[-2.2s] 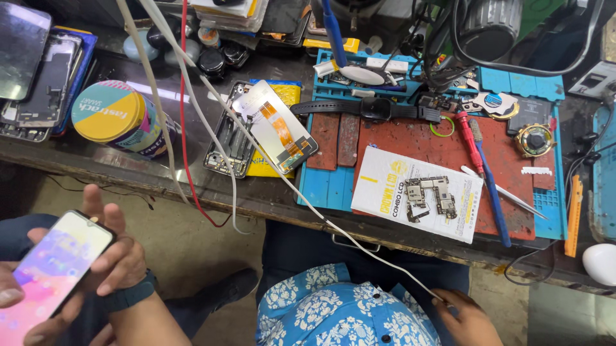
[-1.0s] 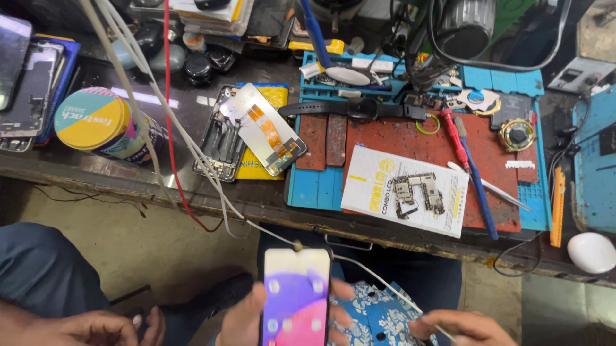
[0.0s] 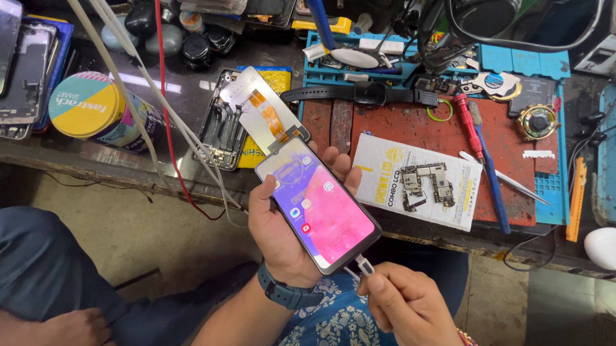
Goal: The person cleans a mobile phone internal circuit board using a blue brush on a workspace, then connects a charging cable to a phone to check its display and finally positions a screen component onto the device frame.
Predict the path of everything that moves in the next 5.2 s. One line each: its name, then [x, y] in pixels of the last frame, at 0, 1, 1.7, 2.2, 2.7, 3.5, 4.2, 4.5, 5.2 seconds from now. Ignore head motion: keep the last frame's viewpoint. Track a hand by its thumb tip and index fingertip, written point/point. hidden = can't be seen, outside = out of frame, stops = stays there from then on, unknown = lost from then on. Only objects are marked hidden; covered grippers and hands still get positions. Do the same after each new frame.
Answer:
black smartphone with loose display: [318, 205] [303, 197] [303, 198] [302, 193] [308, 195] [316, 200] [317, 204] [317, 204] [314, 200]
white charging cable: [217, 178] [215, 175] [213, 174] [196, 150] stops
left hand: [270, 176]/[314, 147] [235, 176]/[305, 140] [236, 180]/[304, 145] [244, 154]/[322, 140] [263, 143]/[343, 153] [277, 146]/[354, 163] [278, 150]/[357, 171] [277, 149]/[358, 170] [267, 144]/[346, 168]
right hand: [377, 279]/[364, 296] [356, 272]/[347, 288] [353, 272]/[344, 288] [355, 280]/[354, 270] [367, 272]/[366, 258] [408, 177]/[412, 167] [374, 200]/[383, 155] [391, 203]/[465, 159] [417, 193]/[428, 161]

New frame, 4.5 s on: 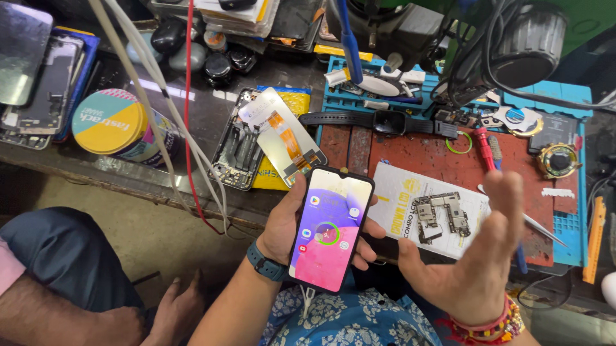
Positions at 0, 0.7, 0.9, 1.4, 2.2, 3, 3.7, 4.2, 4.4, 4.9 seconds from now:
black smartphone with loose display: [330, 229] [327, 225] [327, 226] [330, 229] [311, 237] [387, 197] [423, 211] [447, 207] stops
phone circuit board: [441, 211] [441, 211] [441, 211] [441, 211] [468, 209] [473, 214] [570, 204] [579, 200] [585, 203] [585, 203]
left hand: [293, 171]/[374, 197] [283, 166]/[361, 194] [284, 166]/[362, 194] [296, 168]/[368, 202] [326, 213]/[341, 205] [418, 204]/[420, 180] [445, 217]/[458, 179] [436, 246]/[457, 175] [427, 239]/[452, 174] [419, 239]/[439, 171]
right hand: [408, 235]/[493, 205] [432, 224]/[445, 192] [433, 223]/[446, 193] [434, 223]/[446, 192] [465, 247]/[449, 220] [448, 242]/[458, 212] [537, 214]/[563, 197] [549, 219]/[578, 201] [543, 226]/[569, 207] [490, 207]/[492, 180]

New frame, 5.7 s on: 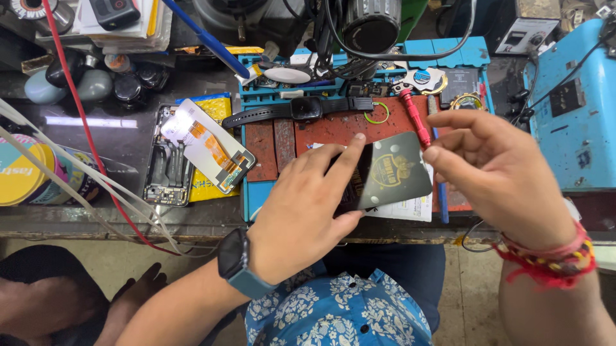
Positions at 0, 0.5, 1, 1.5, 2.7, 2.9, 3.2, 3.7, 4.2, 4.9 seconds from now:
black smartphone with loose display: [373, 179] [335, 185] [293, 191] [290, 192] [319, 181] [323, 181] [325, 181] stops
left hand: [359, 218]/[358, 134] [331, 231]/[303, 141] [310, 236]/[272, 154] [312, 235]/[268, 156] [326, 231]/[293, 142] stops
right hand: [432, 154]/[428, 123] [423, 162]/[415, 137] [335, 198]/[330, 186] [313, 198]/[304, 191] [331, 200]/[319, 179] [330, 202]/[312, 173] [325, 200]/[311, 166] [328, 204]/[312, 169] [326, 201]/[309, 167] [328, 204]/[313, 173]

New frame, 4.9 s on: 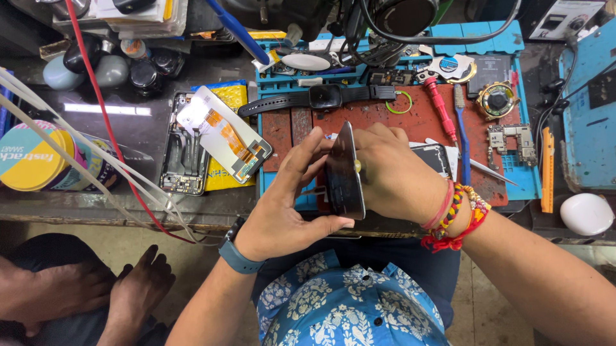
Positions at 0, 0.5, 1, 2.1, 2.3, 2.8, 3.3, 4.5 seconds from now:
black smartphone with loose display: [346, 173] [344, 174] [340, 175] [338, 180] [339, 179] [343, 180] [340, 181] [339, 184]
metal tweezers: [479, 166] [479, 166] [479, 166] [479, 166] [479, 166] [479, 166] [497, 179] [401, 242]
right hand: [345, 196]/[329, 163] [345, 192]/[332, 170] [349, 189]/[343, 173] [359, 218]/[359, 194] [355, 213]/[357, 196] [495, 169]/[499, 151] [533, 208]/[528, 189] [359, 231]/[371, 217]

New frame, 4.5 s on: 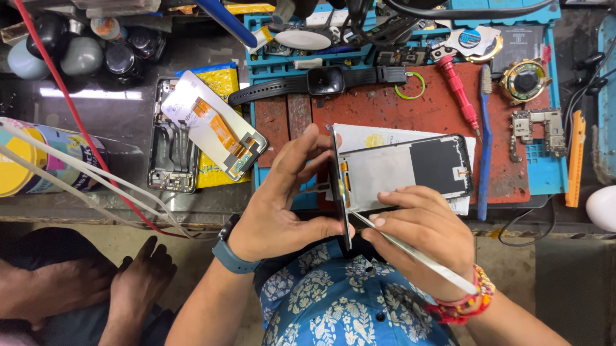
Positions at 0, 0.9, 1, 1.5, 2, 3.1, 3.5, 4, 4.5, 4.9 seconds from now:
metal tweezers: [416, 254] [402, 243] [403, 244] [408, 238] [407, 239] [401, 235] [525, 222] [411, 164] [397, 227] outside
left hand: [344, 234]/[309, 135] [343, 234]/[307, 135] [344, 235]/[308, 135] [345, 233]/[307, 134] [345, 233]/[310, 134] [347, 234]/[312, 131] [348, 237]/[317, 131] [355, 238]/[322, 130] stops
right hand: [366, 233]/[381, 220] [358, 222]/[370, 214] [358, 222]/[370, 214] [360, 218]/[375, 211] [359, 218]/[371, 211] [360, 210]/[371, 202] [455, 175]/[484, 175] [389, 182]/[400, 175] [386, 177]/[384, 162] [548, 174]/[542, 170]

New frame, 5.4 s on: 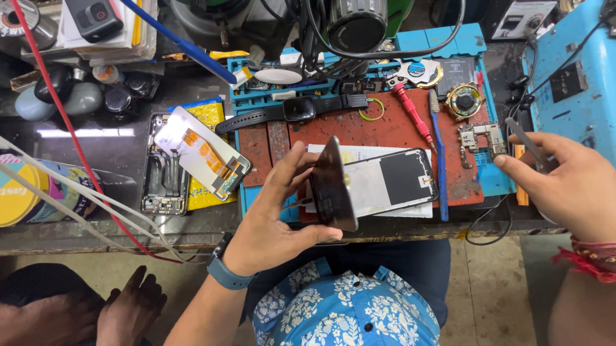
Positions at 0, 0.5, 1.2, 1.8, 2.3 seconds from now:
black smartphone with loose display: [335, 185] [366, 181] [390, 185] [389, 188] [378, 190]
metal tweezers: [526, 142] [500, 143] [543, 161] stops
left hand: [336, 236]/[299, 144] [351, 236]/[326, 137] [363, 226]/[371, 139] [365, 228]/[370, 144] [345, 239]/[337, 162]
right hand: [499, 164]/[517, 141] [505, 157]/[505, 138] [435, 222]/[417, 149] [423, 213]/[401, 155] [424, 212]/[412, 159]

